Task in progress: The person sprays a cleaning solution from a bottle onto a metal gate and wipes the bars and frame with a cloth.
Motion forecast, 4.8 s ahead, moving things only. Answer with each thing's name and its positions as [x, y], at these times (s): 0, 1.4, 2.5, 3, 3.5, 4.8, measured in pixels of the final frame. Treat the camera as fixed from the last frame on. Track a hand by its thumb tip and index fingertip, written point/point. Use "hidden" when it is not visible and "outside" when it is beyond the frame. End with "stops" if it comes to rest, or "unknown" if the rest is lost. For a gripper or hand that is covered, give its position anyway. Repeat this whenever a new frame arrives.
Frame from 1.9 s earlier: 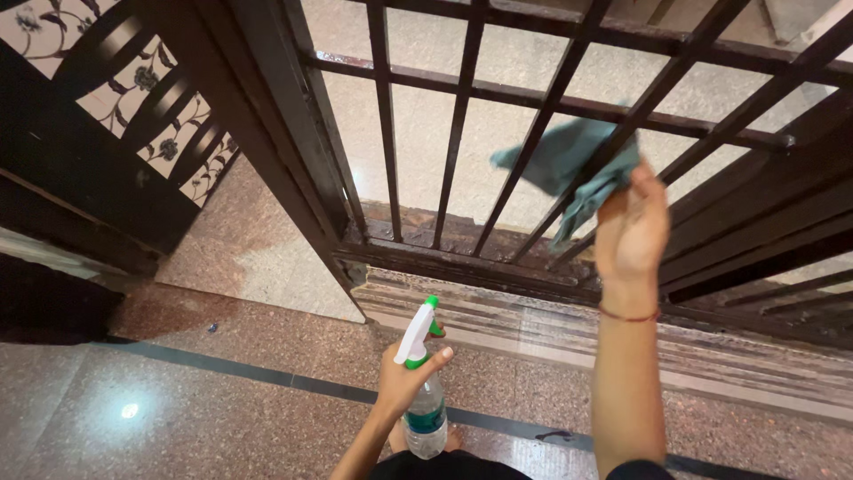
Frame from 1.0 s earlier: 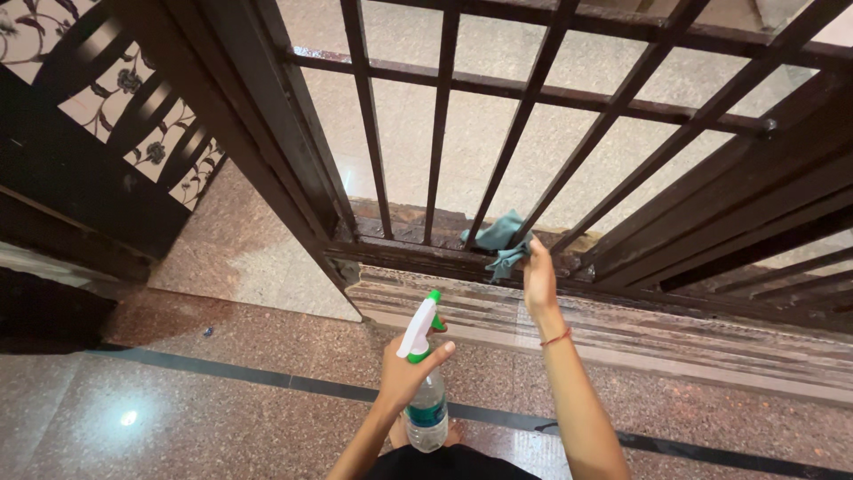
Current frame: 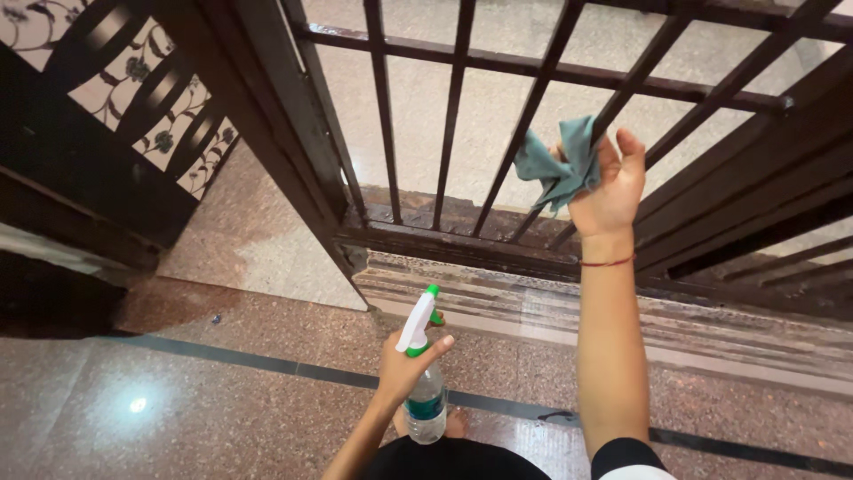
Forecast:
clear spray bottle with white and green trigger: [424, 369] [422, 377] [419, 381] [434, 339] [453, 289] [413, 360]
teal cleaning cloth: [560, 163] [566, 142] [514, 227] [525, 285] [588, 260] [494, 203]
left hand: [449, 341]/[439, 319] [446, 347]/[437, 328] [440, 351]/[430, 330] [476, 324]/[463, 306] [495, 281]/[479, 250] [445, 338]/[431, 309]
right hand: [630, 137]/[584, 134] [625, 111]/[604, 97] [542, 212]/[530, 207] [552, 292]/[546, 278] [623, 274]/[614, 262] [486, 223]/[474, 212]

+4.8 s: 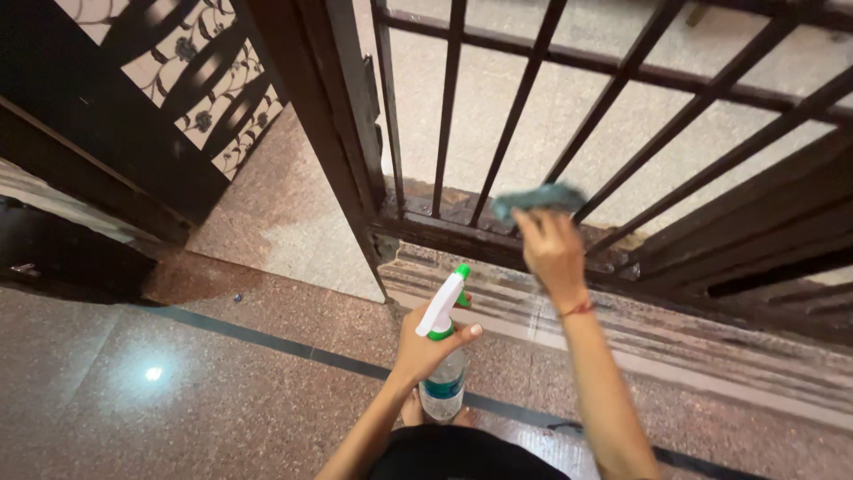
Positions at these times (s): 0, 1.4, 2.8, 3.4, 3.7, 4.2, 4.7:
clear spray bottle with white and green trigger: [443, 349] [440, 358] [437, 362] [437, 363] stops
teal cleaning cloth: [537, 201] [518, 226] [537, 199] [516, 226] [537, 201] [588, 130] [513, 230]
left hand: [477, 331]/[464, 301] [476, 340]/[463, 314] [472, 344]/[459, 318] [473, 345]/[460, 319] [474, 345]/[462, 322] [474, 347]/[461, 322] [480, 350]/[469, 326]
right hand: [527, 221]/[516, 209] [503, 235]/[511, 235] [527, 195]/[544, 204] [508, 234]/[521, 224] [527, 213]/[540, 195] [582, 149]/[597, 119] [509, 251]/[517, 230]

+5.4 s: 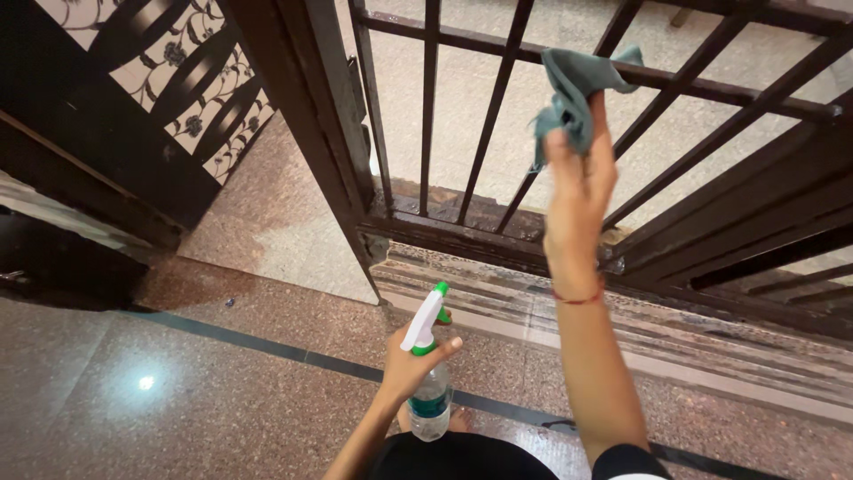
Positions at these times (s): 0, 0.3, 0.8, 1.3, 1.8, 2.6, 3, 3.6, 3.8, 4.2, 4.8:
clear spray bottle with white and green trigger: [426, 365] [420, 366] [432, 350] [445, 317] [427, 339] [421, 351] [422, 352] [420, 350] [418, 350] [417, 352] [397, 355]
teal cleaning cloth: [573, 96] [538, 162] [507, 233] [521, 159] [534, 157] [517, 187] [544, 139] [506, 217] [596, 174] [566, 138] [593, 115]
left hand: [459, 344]/[447, 321] [451, 343]/[439, 321] [465, 330]/[460, 306] [477, 299]/[471, 275] [455, 318]/[449, 294] [446, 329]/[442, 307] [445, 331]/[442, 308] [442, 329]/[439, 307] [439, 328]/[437, 307] [439, 330]/[438, 310] [418, 334]/[419, 317]
right hand: [552, 131]/[589, 86] [511, 195]/[542, 166] [514, 247]/[511, 227] [564, 178]/[544, 170] [580, 157]/[550, 152] [581, 182]/[545, 169] [570, 149]/[556, 126] [521, 222]/[520, 215] [597, 192]/[606, 185] [526, 159]/[536, 145] [535, 144]/[560, 137]

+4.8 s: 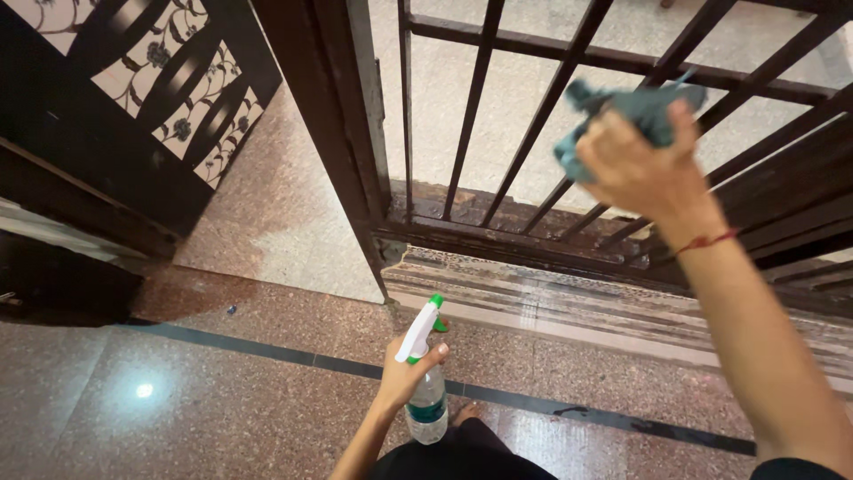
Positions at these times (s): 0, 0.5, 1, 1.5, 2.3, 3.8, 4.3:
clear spray bottle with white and green trigger: [422, 373] [436, 372] [457, 378] [452, 383] [405, 352] [441, 285] [453, 276]
teal cleaning cloth: [629, 117] [613, 118] [537, 196] [545, 195] [550, 234] [524, 251] [626, 240]
left hand: [444, 350]/[441, 332] [461, 347]/[458, 327] [483, 353]/[477, 333] [478, 359]/[470, 337] [431, 327]/[429, 308] [482, 277]/[477, 247] [492, 260]/[479, 243]
right hand: [564, 150]/[593, 142] [556, 144]/[581, 149] [516, 228]/[519, 216] [533, 212]/[529, 200] [537, 258]/[533, 234] [515, 276]/[520, 258] [675, 268]/[646, 231]

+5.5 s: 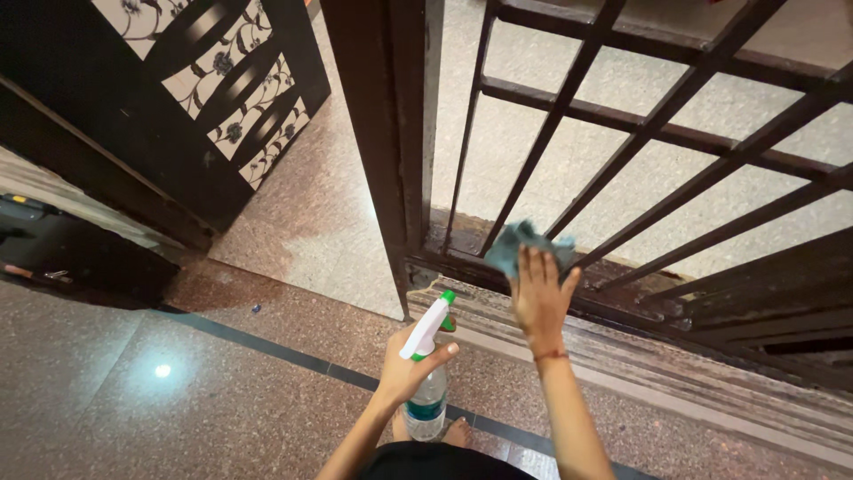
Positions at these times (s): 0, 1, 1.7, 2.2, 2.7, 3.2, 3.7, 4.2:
clear spray bottle with white and green trigger: [424, 369] [417, 371] [414, 380] [425, 380] [428, 377] [424, 377] [420, 386] [415, 386]
teal cleaning cloth: [526, 248] [550, 230] [568, 188] [588, 170] [518, 243] [597, 153] [520, 245] [609, 168]
left hand: [455, 349]/[449, 327] [444, 351]/[439, 327] [444, 358]/[437, 334] [457, 361]/[452, 337] [458, 358]/[453, 334] [451, 359]/[446, 335] [452, 366]/[446, 342] [441, 364]/[435, 341]
right hand: [507, 271]/[523, 243] [518, 256]/[542, 232] [602, 209]/[587, 172] [558, 211]/[616, 166] [491, 271]/[533, 236] [581, 186]/[623, 140] [521, 267]/[530, 239] [661, 190]/[646, 162]

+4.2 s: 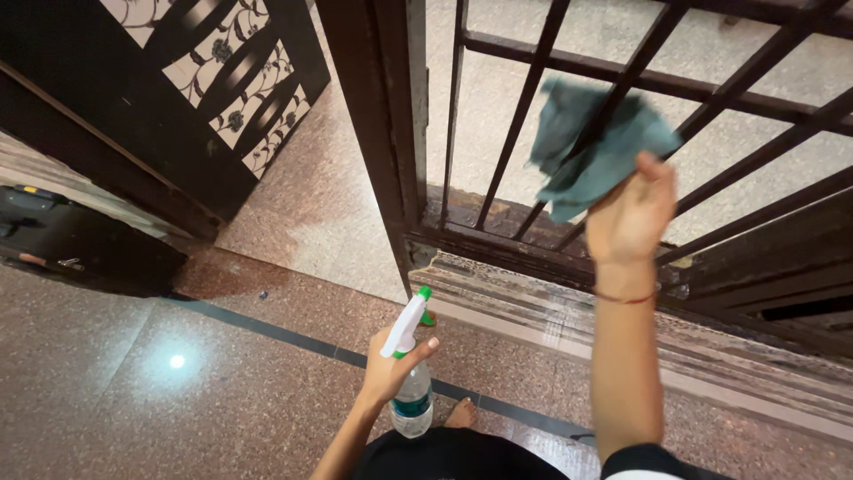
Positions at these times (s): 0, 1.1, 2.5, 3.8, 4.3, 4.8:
clear spray bottle with white and green trigger: [409, 365] [412, 361] [400, 360] [402, 356] [395, 355] [447, 301]
teal cleaning cloth: [596, 144] [530, 236] [569, 210] [623, 155] [551, 237] [529, 310]
left hand: [435, 343]/[429, 322] [442, 339]/[436, 317] [425, 336]/[420, 315] [422, 334]/[418, 322] [419, 330]/[416, 313] [484, 291]/[474, 264]
right hand: [647, 164]/[631, 137] [549, 235]/[533, 224] [521, 220]/[538, 206] [551, 169]/[576, 162] [514, 248]/[524, 237] [536, 297]/[533, 282]

